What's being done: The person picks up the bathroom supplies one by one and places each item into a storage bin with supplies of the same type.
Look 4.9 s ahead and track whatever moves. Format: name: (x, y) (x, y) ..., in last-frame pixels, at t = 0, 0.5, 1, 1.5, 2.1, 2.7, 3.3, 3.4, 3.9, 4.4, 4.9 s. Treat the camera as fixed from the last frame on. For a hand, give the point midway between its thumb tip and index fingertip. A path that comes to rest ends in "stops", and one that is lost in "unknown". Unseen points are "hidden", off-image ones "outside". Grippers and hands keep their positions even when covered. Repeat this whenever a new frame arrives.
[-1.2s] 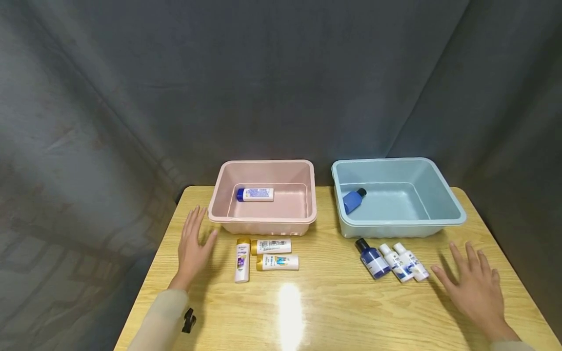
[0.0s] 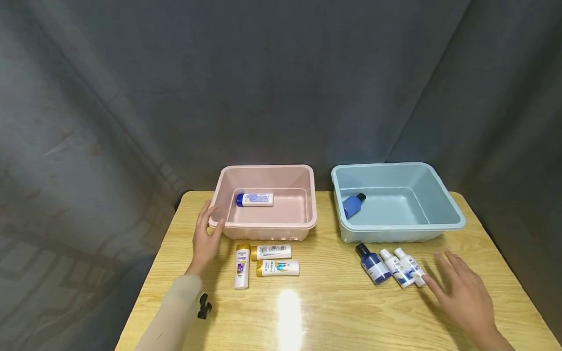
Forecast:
right hand: (437, 265) (414, 264) (395, 259) (369, 260) (335, 264) (315, 269) (293, 272) (289, 272) (279, 269) (277, 270) (274, 271)

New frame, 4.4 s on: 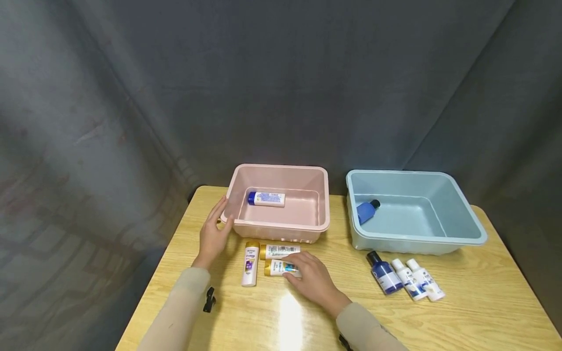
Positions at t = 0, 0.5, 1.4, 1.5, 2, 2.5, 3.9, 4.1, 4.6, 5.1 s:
white shampoo bottle with gold cap and teal label: (285, 269) (285, 269) (284, 271) (284, 272) (284, 274) (285, 272) (287, 258) (287, 254) (289, 243) (289, 233)
right hand: (285, 271) (282, 271) (285, 275) (286, 276) (285, 278) (289, 275) (292, 263) (293, 260) (294, 248) (293, 237)

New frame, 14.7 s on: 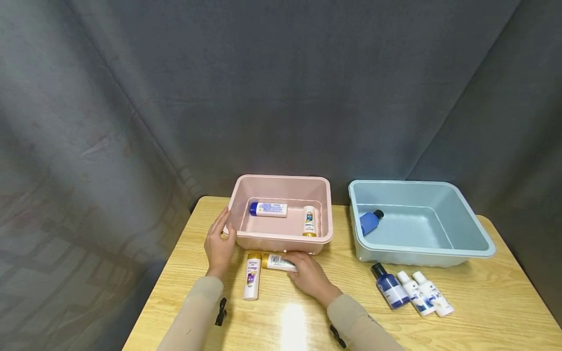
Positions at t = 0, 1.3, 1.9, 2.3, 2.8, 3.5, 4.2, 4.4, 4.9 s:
white shampoo bottle with gold cap and barcode label: (282, 262) (282, 264) (282, 265) (283, 267) (283, 270) (281, 275) (289, 266) (291, 261) (294, 250)
right hand: (288, 267) (286, 269) (287, 270) (287, 271) (285, 274) (284, 280) (294, 272) (296, 267) (298, 254)

